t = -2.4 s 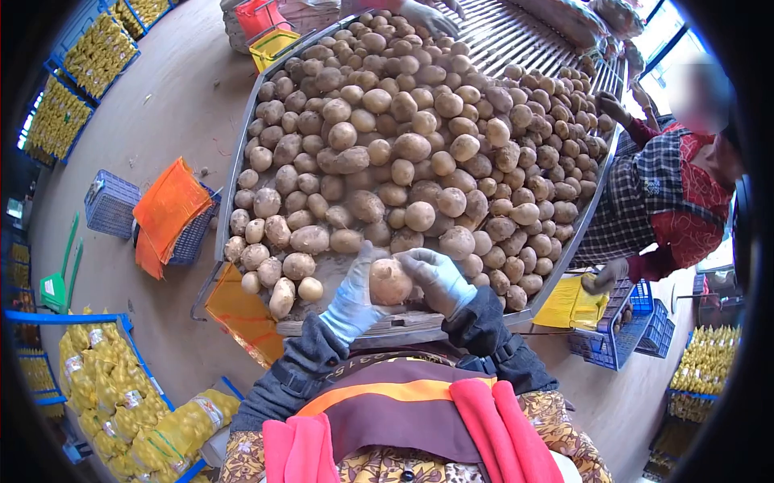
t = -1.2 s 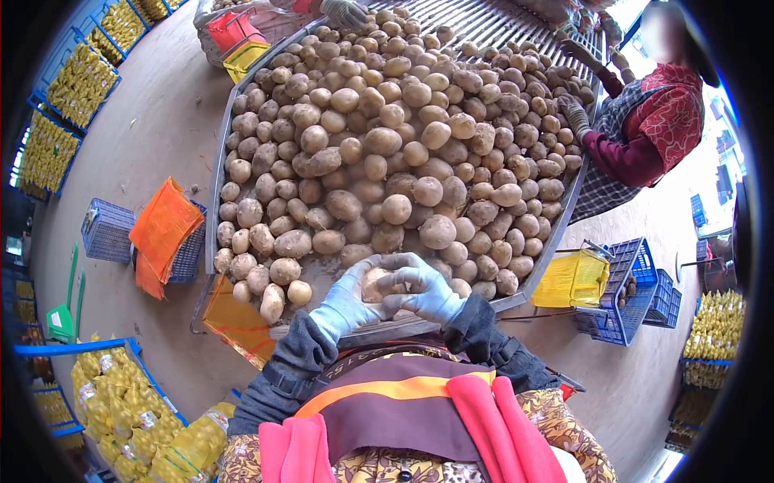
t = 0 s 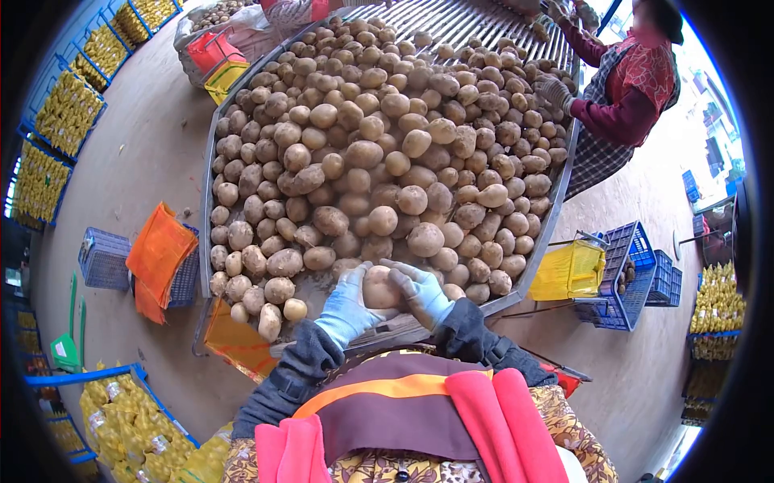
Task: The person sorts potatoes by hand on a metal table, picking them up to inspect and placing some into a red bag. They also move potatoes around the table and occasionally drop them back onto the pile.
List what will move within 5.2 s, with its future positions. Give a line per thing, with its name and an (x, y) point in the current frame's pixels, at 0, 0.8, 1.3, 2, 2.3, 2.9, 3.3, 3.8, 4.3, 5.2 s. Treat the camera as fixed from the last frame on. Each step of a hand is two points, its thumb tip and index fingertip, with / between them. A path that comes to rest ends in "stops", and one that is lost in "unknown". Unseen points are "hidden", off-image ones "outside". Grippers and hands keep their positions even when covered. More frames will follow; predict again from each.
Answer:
round tan potato: (382, 287) (358, 296) hidden hidden hidden hidden hidden hidden hidden hidden
oval tan potato: hidden hidden hidden (375, 237) (363, 271) (399, 285) (455, 289) (454, 295) (436, 301) (562, 277)
left hand: (396, 316)/(369, 263) (371, 322)/(341, 274) (317, 324)/(304, 295) (331, 298)/(328, 278) (300, 295)/(292, 275) (368, 259)/(398, 263) (440, 256)/(460, 265) (443, 262)/(465, 275) (423, 265)/(447, 282) (481, 311)/(485, 296)
right hand: (389, 274)/(382, 265) (394, 266)/(393, 264) (363, 295)/(346, 279) (383, 261)/(379, 219) (366, 283)/(363, 259) (428, 283)/(414, 288) (466, 289)/(452, 294) (461, 287)/(457, 290) (443, 293)/(440, 295) (583, 277)/(566, 268)

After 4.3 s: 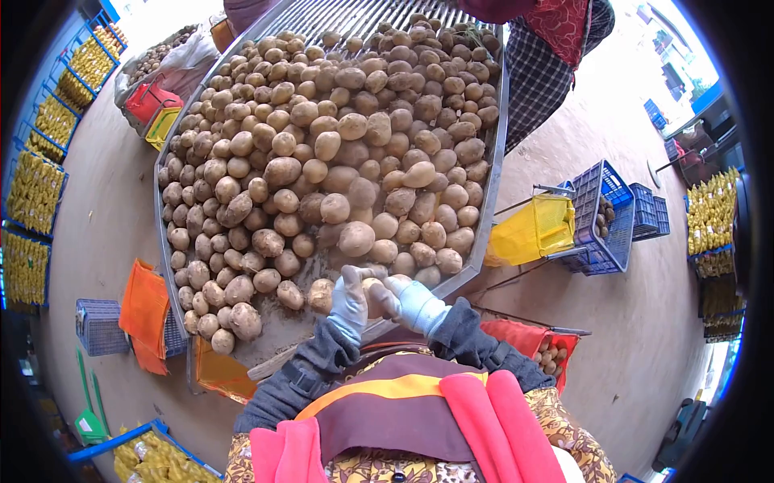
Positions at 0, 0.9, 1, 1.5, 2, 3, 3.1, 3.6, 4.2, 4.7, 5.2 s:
oval tan potato: (371, 297) (518, 239) (548, 217) hidden hidden hidden hidden hidden hidden hidden hidden
large brown potato: hidden hidden hidden hidden hidden (231, 246) (231, 246) (233, 255) (252, 299) (282, 305) (297, 303)
left hand: (342, 266)/(382, 276) (420, 298)/(423, 281) (410, 314)/(417, 293) (300, 328)/(304, 309) (245, 335)/(236, 322) (291, 344)/(276, 313) (291, 347)/(275, 321) (253, 348)/(243, 339) (218, 291)/(257, 272) (242, 292)/(292, 275) (260, 290)/(305, 274)
right hand: (374, 288)/(380, 289) (542, 233)/(521, 228) (555, 223)/(536, 218) (323, 288)/(294, 264) (274, 278)/(252, 266) (277, 282)/(259, 257) (278, 288)/(262, 263) (246, 269)/(225, 241) (247, 295)/(242, 283) (285, 289)/(281, 283) (300, 294)/(298, 287)

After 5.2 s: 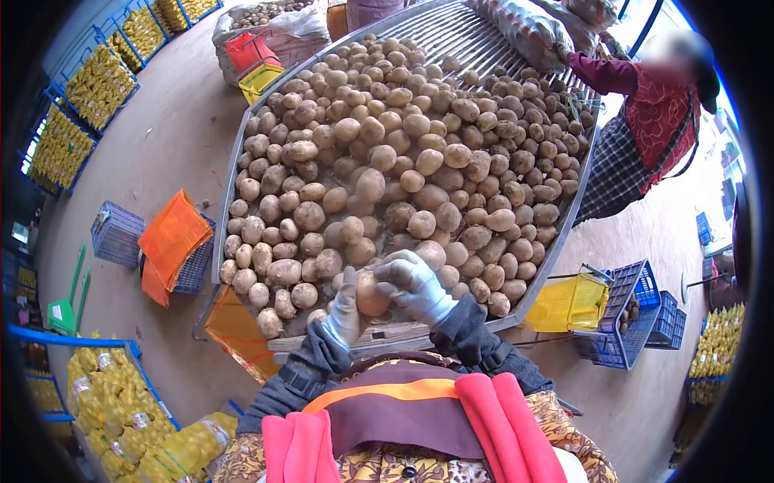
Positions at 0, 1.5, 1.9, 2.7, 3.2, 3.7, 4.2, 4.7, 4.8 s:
large brown potato: (371, 293) (419, 301) (457, 307) (594, 295) hidden hidden hidden hidden hidden
left hand: (341, 268)/(384, 270) (422, 325)/(419, 275) (462, 342)/(447, 276) (438, 333)/(445, 318) (331, 334)/(331, 315) (300, 326)/(315, 318) (246, 317)/(253, 311) (247, 184)/(235, 175) (255, 179)/(241, 170)
right hand: (380, 286)/(383, 279) (448, 277)/(436, 280) (478, 312)/(467, 284) (583, 295)/(579, 290) (359, 323)/(339, 294) (324, 313)/(315, 295) (302, 311)/(291, 301) (265, 147)/(255, 125) (257, 147)/(250, 124)

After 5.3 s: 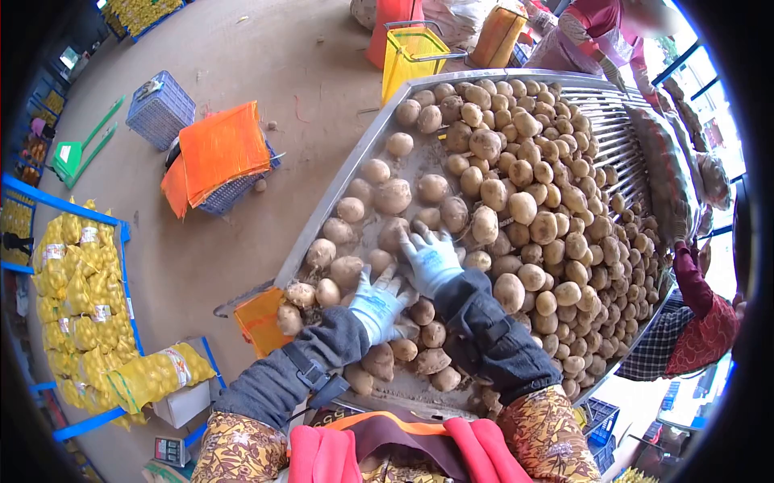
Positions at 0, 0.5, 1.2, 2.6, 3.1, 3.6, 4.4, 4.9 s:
round yellowish potato: hidden hidden hidden (450, 391) (487, 420) (490, 434) (485, 417) (515, 432)
oblong dusty potato: (357, 329) (346, 346) (348, 347) hidden hidden hidden hidden hidden
left hand: (413, 330)/(410, 291) (350, 367)/(348, 330) (356, 367)/(347, 329) (421, 414)/(423, 363) (482, 437)/(491, 398) (493, 455)/(499, 418) (487, 437)/(487, 397) (516, 413)/(512, 401)
right hand: (405, 265)/(401, 234) (374, 386)/(366, 356) (380, 263)/(375, 233) (478, 405)/(439, 372) (518, 427)/(498, 403) (511, 424)/(497, 413) (505, 415)/(502, 399) (538, 432)/(515, 417)

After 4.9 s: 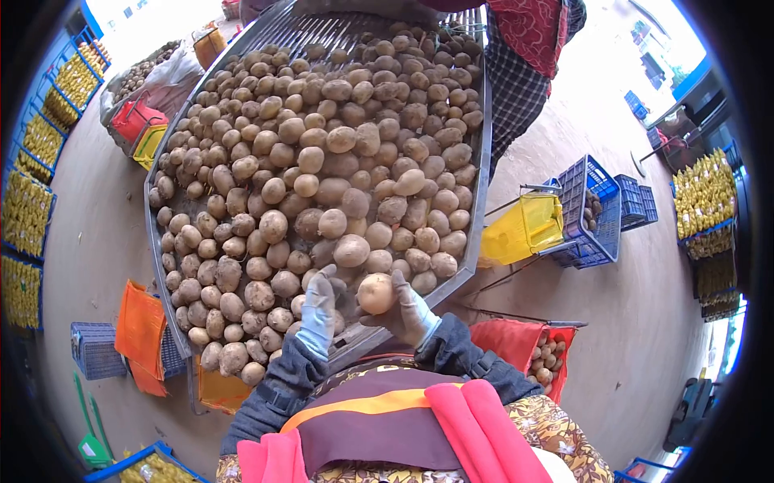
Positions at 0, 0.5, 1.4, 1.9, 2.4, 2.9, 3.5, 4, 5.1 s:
round yellowish potato: (376, 293) (528, 247) hidden hidden hidden hidden hidden hidden hidden
large round pale potato: (351, 251) (351, 251) (297, 296) (314, 302) (310, 304) (306, 308) (325, 308) (453, 265) hidden
left hand: (329, 282)/(341, 274) (394, 319)/(399, 308) (286, 307)/(280, 275) (337, 321)/(307, 282) (295, 311)/(297, 283) (271, 301)/(303, 286) (293, 288)/(344, 294) (371, 301)/(384, 314) (255, 381)/(248, 375)
right hand: (396, 271)/(365, 282) (548, 243)/(530, 237) (299, 298)/(290, 277) (317, 312)/(304, 286) (333, 287)/(323, 282) (318, 297)/(319, 289) (361, 267)/(345, 260) (480, 247)/(446, 250) (317, 340)/(283, 322)

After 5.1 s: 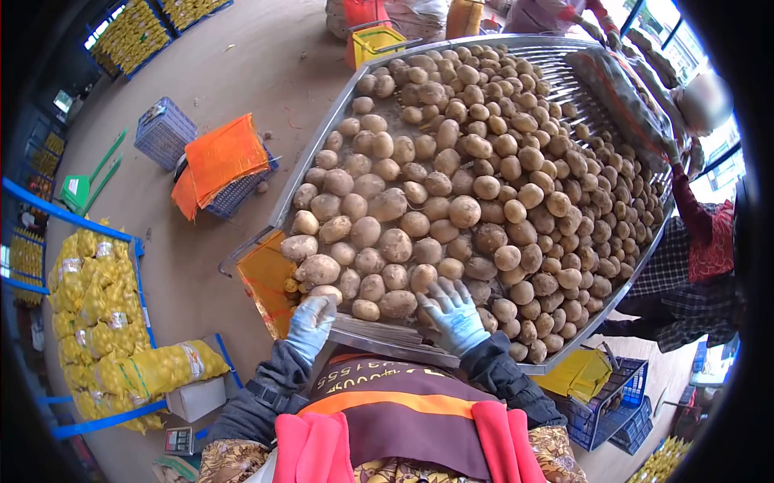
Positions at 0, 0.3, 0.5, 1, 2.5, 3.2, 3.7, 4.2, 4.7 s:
left hand: (337, 310)/(334, 299) (311, 293)/(297, 274) (347, 283)/(334, 258) (356, 294)/(354, 266) (352, 183)/(343, 165) stops
right hand: (428, 329)/(423, 294) (409, 305)/(387, 285) (407, 305)/(390, 287) (387, 305)/(369, 286) (354, 112)/(364, 104) (421, 115)/(420, 100) (383, 118)/(375, 94) (372, 113)/(387, 99) (370, 103)/(373, 91)

